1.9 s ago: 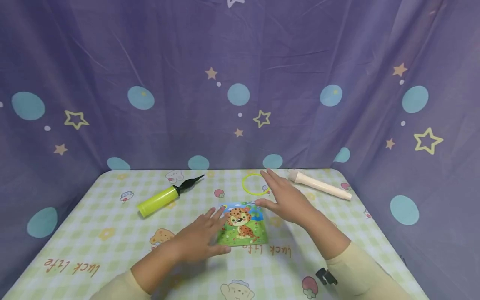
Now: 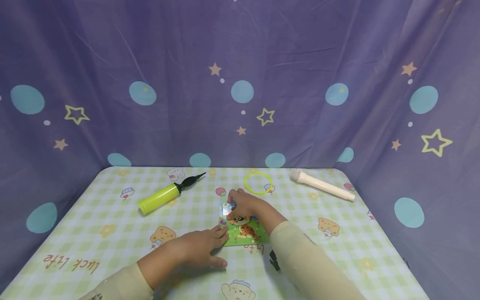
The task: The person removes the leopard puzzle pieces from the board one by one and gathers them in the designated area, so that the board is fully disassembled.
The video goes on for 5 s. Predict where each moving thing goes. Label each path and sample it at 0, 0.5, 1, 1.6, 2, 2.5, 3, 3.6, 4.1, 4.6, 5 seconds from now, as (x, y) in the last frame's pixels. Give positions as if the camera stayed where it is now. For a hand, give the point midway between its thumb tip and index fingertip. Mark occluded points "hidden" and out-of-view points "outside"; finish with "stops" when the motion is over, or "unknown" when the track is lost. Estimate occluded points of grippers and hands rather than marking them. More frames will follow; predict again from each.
blue corner puzzle piece with bee and leopard ear: (228, 208) (228, 207) (230, 202) (255, 199) (274, 205) (274, 207) (274, 208) hidden hidden hidden hidden
right hand: (223, 211) (224, 208) (227, 202) (251, 194) (269, 200) (268, 202) (268, 203) (239, 199) (227, 210) stops

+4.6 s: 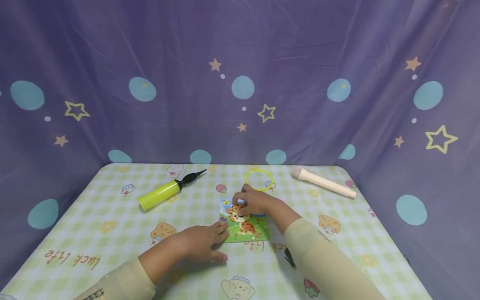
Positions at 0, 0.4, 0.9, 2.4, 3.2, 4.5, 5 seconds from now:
puzzle piece with leopard forehead: (240, 203) (240, 203) (241, 205) (240, 205) (245, 199) (290, 203) (291, 204)
right hand: (229, 210) (229, 207) (238, 204) (237, 199) (242, 193) (287, 198) (287, 199)

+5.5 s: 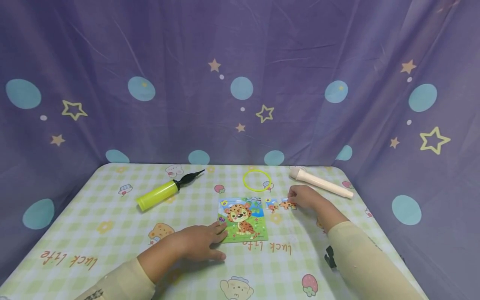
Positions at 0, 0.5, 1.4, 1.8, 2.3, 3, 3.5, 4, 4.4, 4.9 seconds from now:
blue corner puzzle piece with tree: (255, 204) (255, 204) (255, 204) (255, 204) (255, 204) (255, 204) (255, 204) (255, 204) (255, 200) (271, 196)
right hand: (283, 199) (281, 200) (279, 203) (263, 189) (244, 209) (242, 212) (244, 211) (245, 204) (244, 197) (260, 193)

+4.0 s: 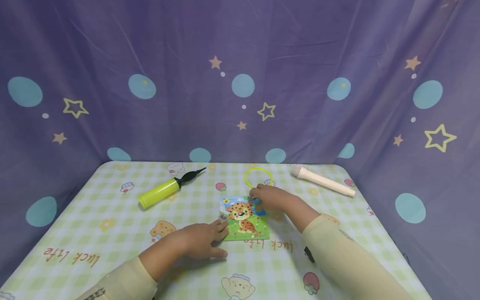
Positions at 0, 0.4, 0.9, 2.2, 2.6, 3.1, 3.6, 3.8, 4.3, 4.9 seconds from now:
blue corner puzzle piece with tree: (257, 203) (256, 199) (272, 195) (304, 203) stops
right hand: (246, 202) (245, 196) (261, 191) (297, 197) (296, 200) (297, 196) (258, 186) (239, 197) (228, 218) (229, 212)

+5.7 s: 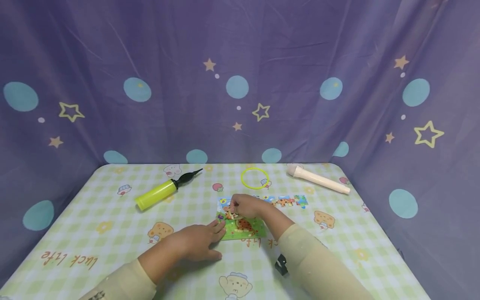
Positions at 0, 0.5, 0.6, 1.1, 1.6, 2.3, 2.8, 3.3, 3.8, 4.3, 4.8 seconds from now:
puzzle piece with flower and leopard cheek: (227, 213) (229, 209) (230, 209) (251, 197) (272, 212) (271, 213) (271, 215) hidden hidden hidden hidden
right hand: (226, 210) (228, 204) (228, 204) (248, 193) (270, 207) (270, 213) (267, 212) (234, 209) (232, 215) (232, 213) (235, 204)

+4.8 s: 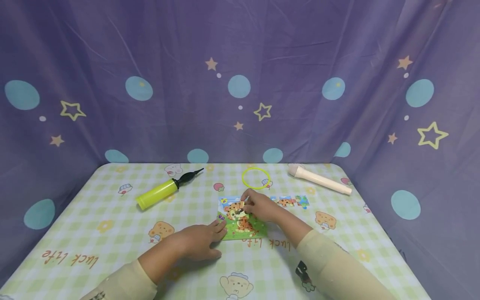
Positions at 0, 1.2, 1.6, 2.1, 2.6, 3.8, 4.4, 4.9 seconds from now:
puzzle piece with leopard face and chest: (241, 212) (288, 215) (292, 219) (291, 218) (288, 216) (289, 216) hidden hidden
right hand: (236, 204) (281, 204) (287, 209) (288, 209) (286, 211) (280, 199) (245, 218) (245, 218)

